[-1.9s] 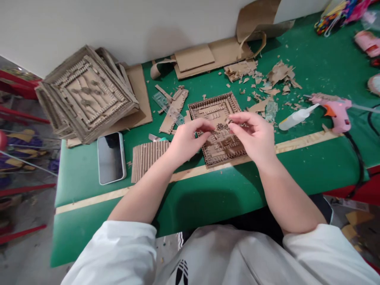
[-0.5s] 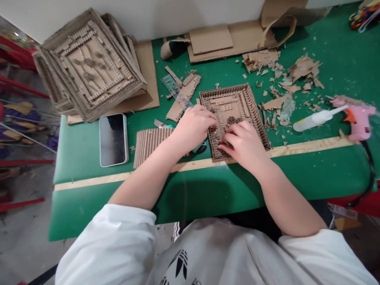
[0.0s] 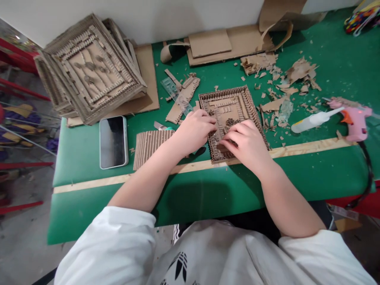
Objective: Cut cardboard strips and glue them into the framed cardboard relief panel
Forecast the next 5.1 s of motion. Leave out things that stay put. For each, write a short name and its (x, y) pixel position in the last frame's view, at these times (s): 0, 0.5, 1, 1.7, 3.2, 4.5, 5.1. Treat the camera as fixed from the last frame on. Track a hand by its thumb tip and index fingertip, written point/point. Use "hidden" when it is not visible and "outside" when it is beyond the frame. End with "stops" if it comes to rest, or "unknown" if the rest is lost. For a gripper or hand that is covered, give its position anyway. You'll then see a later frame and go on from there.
tiny brown cardboard piece: (220, 144) (243, 121) (253, 116) (269, 106) (232, 125) (207, 160) (206, 158)
left hand: (203, 131)/(216, 133) (211, 131)/(216, 131) (218, 135)/(215, 136) (217, 136)/(215, 137) (155, 126)/(157, 116) (204, 161)/(207, 161) (202, 156)/(204, 157)
right hand: (222, 140)/(224, 140) (245, 120)/(245, 123) (259, 114)/(256, 117) (275, 107)/(274, 102) (232, 133)/(233, 123) (212, 160)/(209, 159) (211, 161)/(209, 160)

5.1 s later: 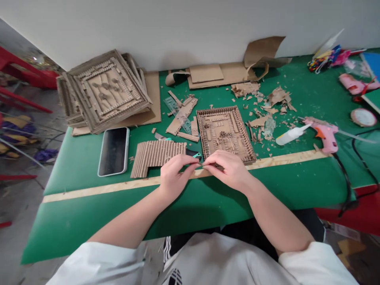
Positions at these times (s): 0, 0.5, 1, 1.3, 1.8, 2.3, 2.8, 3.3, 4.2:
left hand: (197, 163)/(199, 164) (199, 164)/(205, 162) (203, 168)/(205, 165) (203, 169)/(204, 165) (203, 169)/(203, 166) (201, 168)/(202, 167) (201, 167)/(202, 167) (203, 168)/(202, 168) (199, 161)/(199, 161)

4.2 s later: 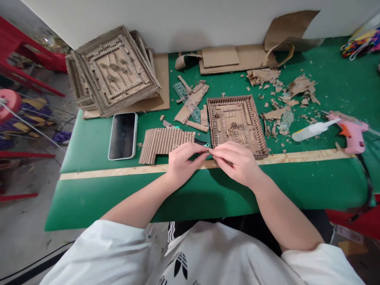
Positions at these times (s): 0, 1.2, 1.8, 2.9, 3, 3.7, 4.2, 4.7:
tiny brown cardboard piece: (211, 153) (211, 155) (212, 154) (213, 151) (212, 151) (223, 146) (252, 141) (273, 140)
left hand: (209, 152)/(208, 152) (210, 155)/(208, 155) (208, 155)/(210, 155) (212, 154)/(213, 152) (212, 154)/(215, 153) (222, 148)/(218, 145) (255, 145)/(240, 136) (274, 143)/(263, 138)
right hand: (216, 157)/(207, 153) (214, 156)/(213, 154) (215, 154)/(213, 152) (218, 153)/(213, 150) (218, 152)/(211, 150) (227, 149)/(223, 145) (255, 147)/(253, 143) (275, 142)/(278, 139)

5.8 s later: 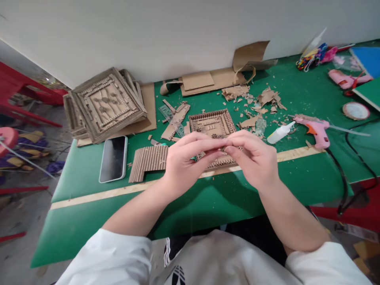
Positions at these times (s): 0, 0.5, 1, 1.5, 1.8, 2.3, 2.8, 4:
left hand: (223, 152)/(229, 145) (222, 151)/(222, 145) (219, 150)/(214, 145) (214, 149)/(220, 144) (215, 153)/(222, 148) (220, 154)/(222, 154) (220, 151)/(221, 150) (211, 137)/(207, 127)

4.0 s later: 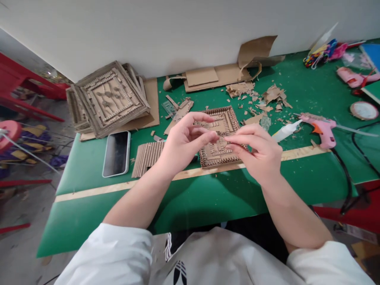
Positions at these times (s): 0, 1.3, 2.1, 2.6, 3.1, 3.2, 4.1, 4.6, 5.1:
tiny brown cardboard piece: (224, 140) (219, 140) (208, 146) (205, 146) hidden hidden hidden hidden hidden
left hand: (217, 134)/(213, 123) (222, 140)/(217, 130) (185, 171)/(193, 169) (185, 174)/(194, 172) (185, 172)/(192, 168) (183, 170)/(187, 162) (197, 151)/(198, 146) (209, 149)/(206, 145) (212, 141)/(213, 141)
right hand: (227, 145)/(224, 139) (220, 145)/(219, 139) (209, 145)/(209, 144) (206, 146)/(207, 146) (213, 142)/(210, 138) (221, 137)/(218, 133) (315, 117)/(317, 106) (282, 133)/(288, 121) (274, 136)/(281, 129)

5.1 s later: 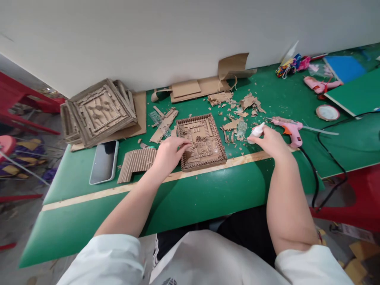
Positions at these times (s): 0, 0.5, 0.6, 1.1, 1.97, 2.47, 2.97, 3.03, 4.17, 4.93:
white glue bottle with yellow label: (256, 133) (253, 129) (256, 128) (314, 155) (298, 162) (293, 169) (343, 172) (352, 173) (327, 162) (321, 161)
tiny brown cardboard piece: hidden (234, 138) (232, 139) (225, 142) (228, 145) (231, 146) (232, 147) (233, 148) (246, 164) (245, 164)
left hand: (190, 145)/(192, 145) (231, 137)/(234, 135) (232, 140)/(232, 136) (228, 148)/(228, 140) (229, 152)/(232, 142) (231, 154)/(235, 145) (230, 156)/(235, 144) (232, 157)/(237, 146) (246, 172)/(252, 164) (246, 172)/(255, 163)
right hand: (248, 138)/(255, 132) (251, 132)/(243, 120) (253, 135)/(251, 114) (301, 168)/(298, 139) (280, 162)/(288, 149) (258, 174)/(281, 153) unknown

